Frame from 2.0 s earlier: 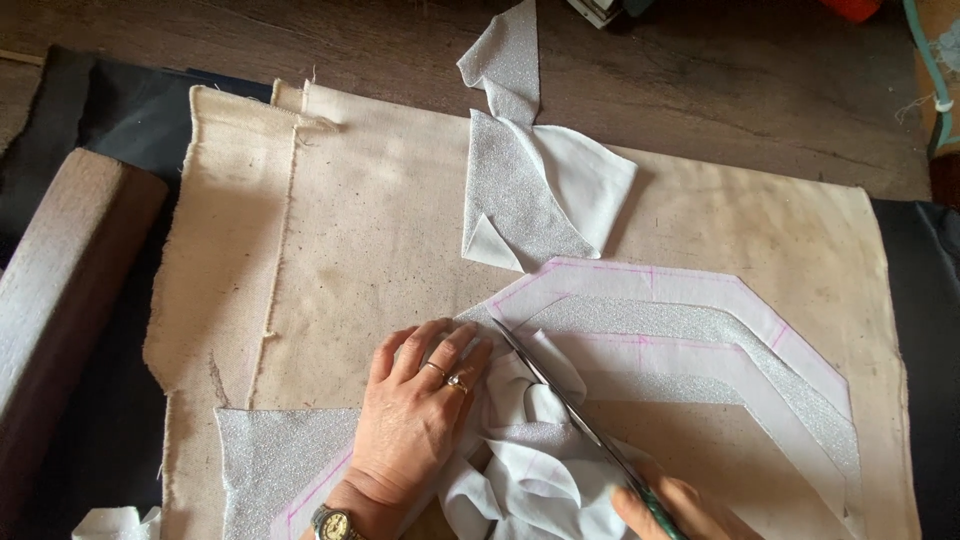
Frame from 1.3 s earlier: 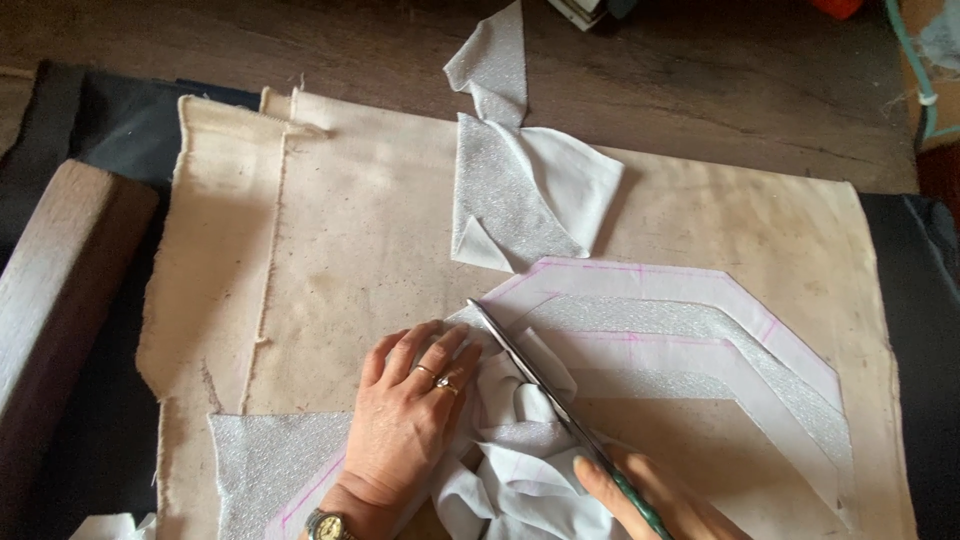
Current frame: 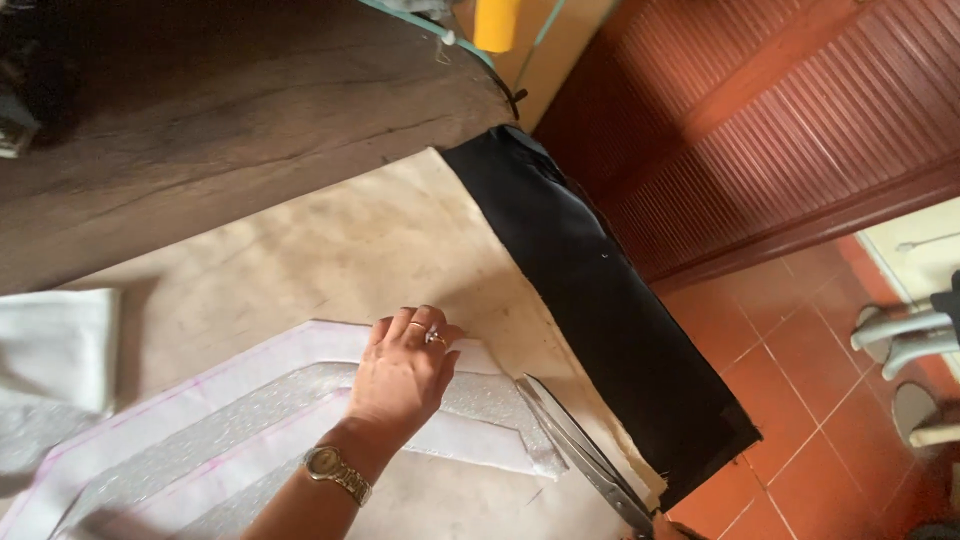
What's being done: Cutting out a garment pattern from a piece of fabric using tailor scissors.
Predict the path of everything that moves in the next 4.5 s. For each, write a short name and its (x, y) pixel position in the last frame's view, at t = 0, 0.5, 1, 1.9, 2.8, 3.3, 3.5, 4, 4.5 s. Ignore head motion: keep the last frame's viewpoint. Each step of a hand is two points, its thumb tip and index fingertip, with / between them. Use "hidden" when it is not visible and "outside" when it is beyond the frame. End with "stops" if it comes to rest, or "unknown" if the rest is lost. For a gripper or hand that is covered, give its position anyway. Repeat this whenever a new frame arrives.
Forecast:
green-handled tailor scissors: hidden hidden (574, 466) (572, 463) (575, 441) (532, 276) (523, 271) (515, 275) (506, 265)
tiny curled fabric scrap: hidden hidden hidden hidden hidden (495, 357) (491, 360) (283, 134) (283, 134)
left hand: (455, 354)/(458, 336) (461, 374)/(472, 341) (457, 374)/(464, 350) (460, 378)/(467, 352) (460, 377)/(465, 350) (498, 338)/(483, 323) (492, 326)/(477, 332) (257, 157)/(265, 143) (214, 380)/(198, 395)

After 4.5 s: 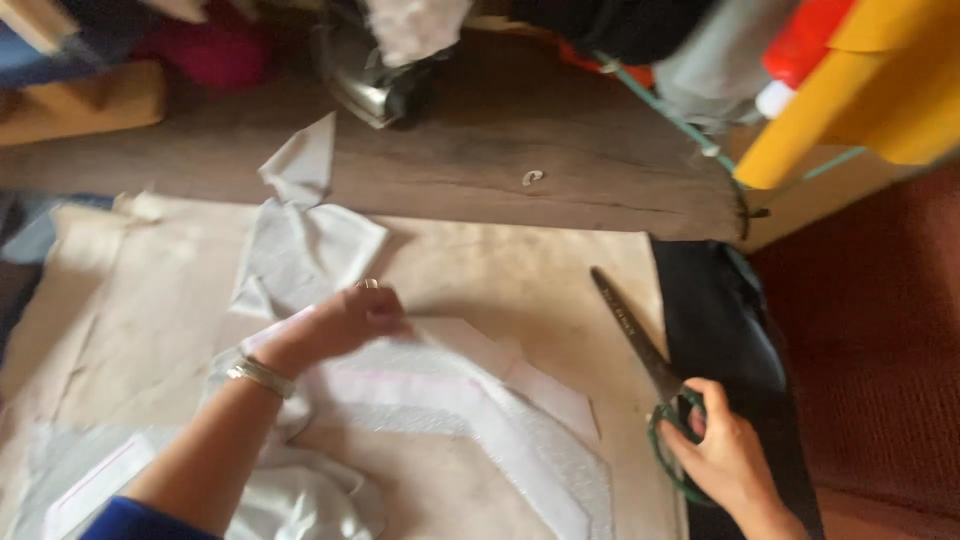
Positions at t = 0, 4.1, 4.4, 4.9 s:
green-handled tailor scissors: (657, 372) (623, 416) (569, 394) (565, 380)
long white fabric strip with pink markings: (393, 321) (135, 299) stops
left hand: (405, 327)/(391, 330) (479, 474)/(476, 431) (474, 478)/(474, 440) (471, 487)/(483, 449)
right hand: (662, 430)/(685, 389) (666, 428)/(662, 417) (611, 428)/(603, 413) (595, 398)/(601, 397)

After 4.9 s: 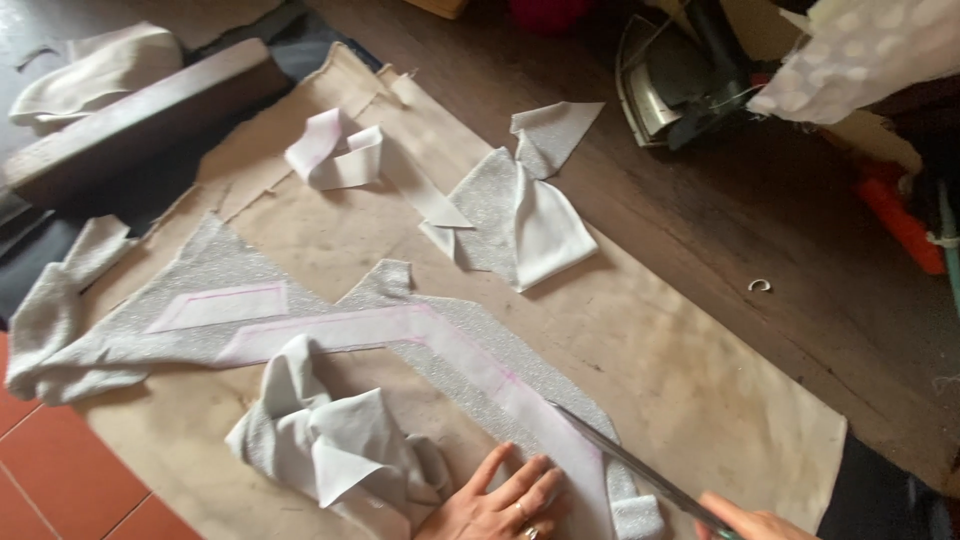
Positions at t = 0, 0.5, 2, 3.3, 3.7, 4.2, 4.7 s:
green-handled tailor scissors: (667, 492) outside outside outside outside outside outside
left hand: (531, 533)/(561, 505) (542, 526)/(551, 501) outside outside outside outside outside
right hand: (696, 536)/(699, 538) outside outside outside outside outside outside

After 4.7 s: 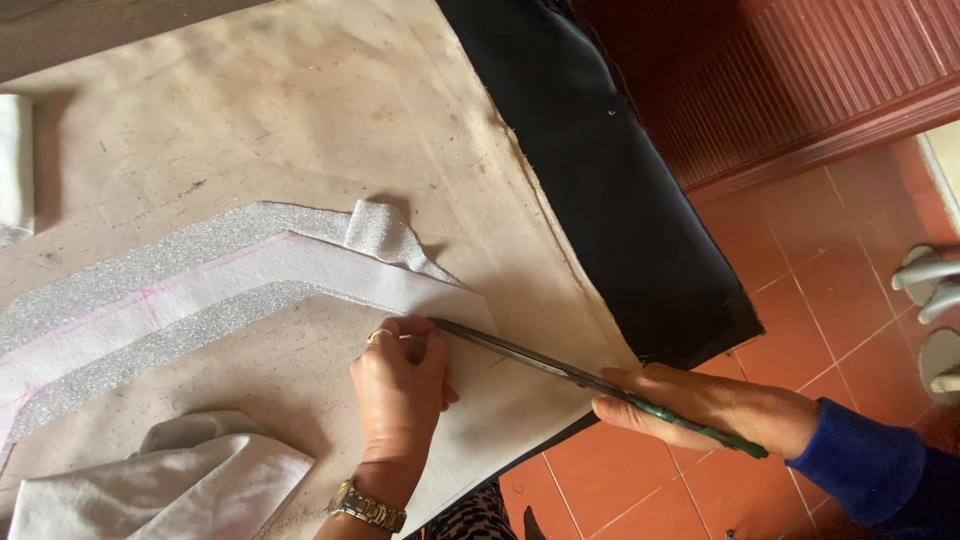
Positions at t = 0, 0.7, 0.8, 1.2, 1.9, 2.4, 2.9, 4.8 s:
green-handled tailor scissors: (590, 382) (565, 369) (563, 369) (561, 368) (529, 356) (512, 350) (516, 348) (448, 276)
left hand: (429, 346)/(438, 344) (424, 356)/(434, 347) (425, 355)/(433, 346) (425, 355)/(435, 348) (428, 356)/(436, 351) (381, 329)/(381, 326) (372, 336)/(388, 330) (335, 351)/(299, 310)
right hand: (599, 409)/(573, 411) (566, 395)/(602, 410) (563, 394)/(601, 407) (560, 395)/(610, 401) (530, 384)/(576, 391) (511, 373)/(551, 390) (515, 373)/(560, 381) (517, 257)/(452, 304)

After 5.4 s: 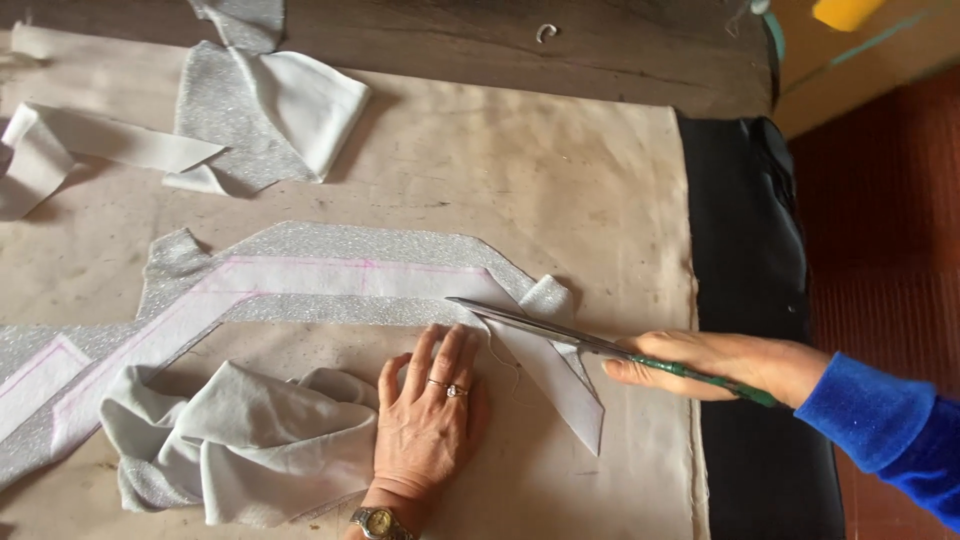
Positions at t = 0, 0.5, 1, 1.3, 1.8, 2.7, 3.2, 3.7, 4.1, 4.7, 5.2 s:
green-handled tailor scissors: (603, 347) (599, 322) (571, 305) (572, 302) (541, 290) (516, 291) (510, 290) (469, 289) (468, 290) (452, 284) (425, 262)
large crumpled white fabric offcut: (243, 440) (243, 440) (243, 440) (243, 440) (219, 438) (209, 440) (209, 440) (209, 440) (223, 444) (240, 456) (229, 450)
left hand: (476, 381)/(477, 334) (476, 378)/(476, 330) (471, 379)/(471, 343) (471, 378)/(469, 341) (385, 373)/(364, 312) (378, 366)/(357, 313) (374, 368)/(353, 315) (373, 370)/(350, 321) (309, 383)/(259, 339) (310, 367)/(272, 315) (294, 369)/(272, 316)
right hand: (619, 381)/(670, 374) (603, 349)/(653, 339) (574, 332)/(624, 323) (579, 328)/(624, 313) (549, 317)/(589, 312) (526, 321)/(570, 301) (515, 317)/(560, 299) (483, 321)/(510, 311) (481, 319)/(515, 311) (459, 312)/(500, 288) (440, 289)/(465, 278)

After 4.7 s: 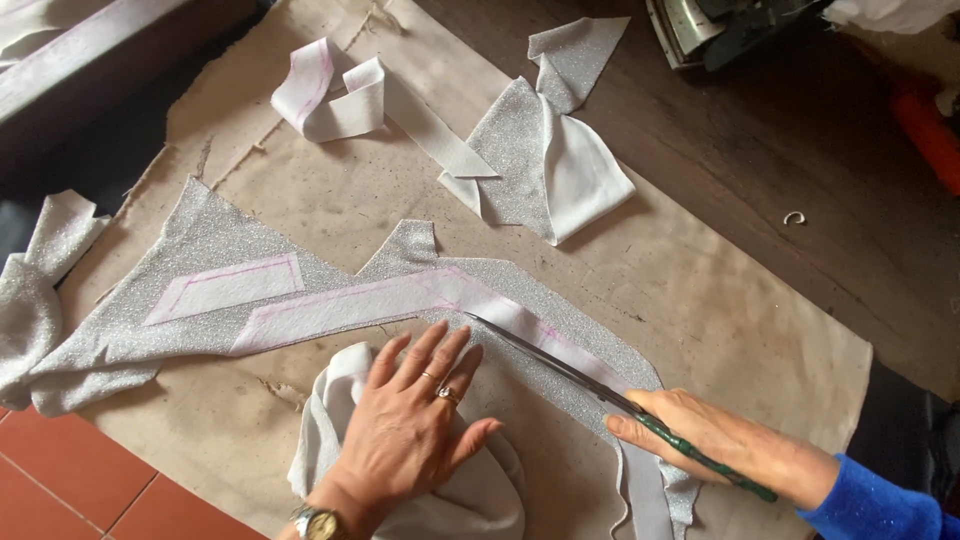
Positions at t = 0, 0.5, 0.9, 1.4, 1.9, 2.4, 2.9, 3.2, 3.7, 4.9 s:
green-handled tailor scissors: (615, 399) (606, 369) (613, 354) (602, 313) (573, 285) (565, 283) (538, 284) (529, 286) (511, 286) (469, 287)
large crumpled white fabric offcut: (367, 442) (352, 425) stops
left hand: (500, 424)/(479, 351) (476, 411)/(478, 352) (474, 410)/(475, 352) (471, 410)/(470, 351) (469, 412)/(468, 358) (469, 413)/(466, 362) (468, 415)/(464, 364) (466, 416)/(460, 366) (464, 416)/(458, 366) (458, 416)/(452, 373)
right hand: (610, 429)/(662, 433) (613, 404)/(637, 406) (618, 381)/(655, 384) (604, 338)/(649, 324) (585, 313)/(623, 287) (576, 309)/(618, 282) (546, 311)/(590, 286) (541, 314)/(579, 293) (527, 310)/(562, 300) (476, 314)/(523, 293)

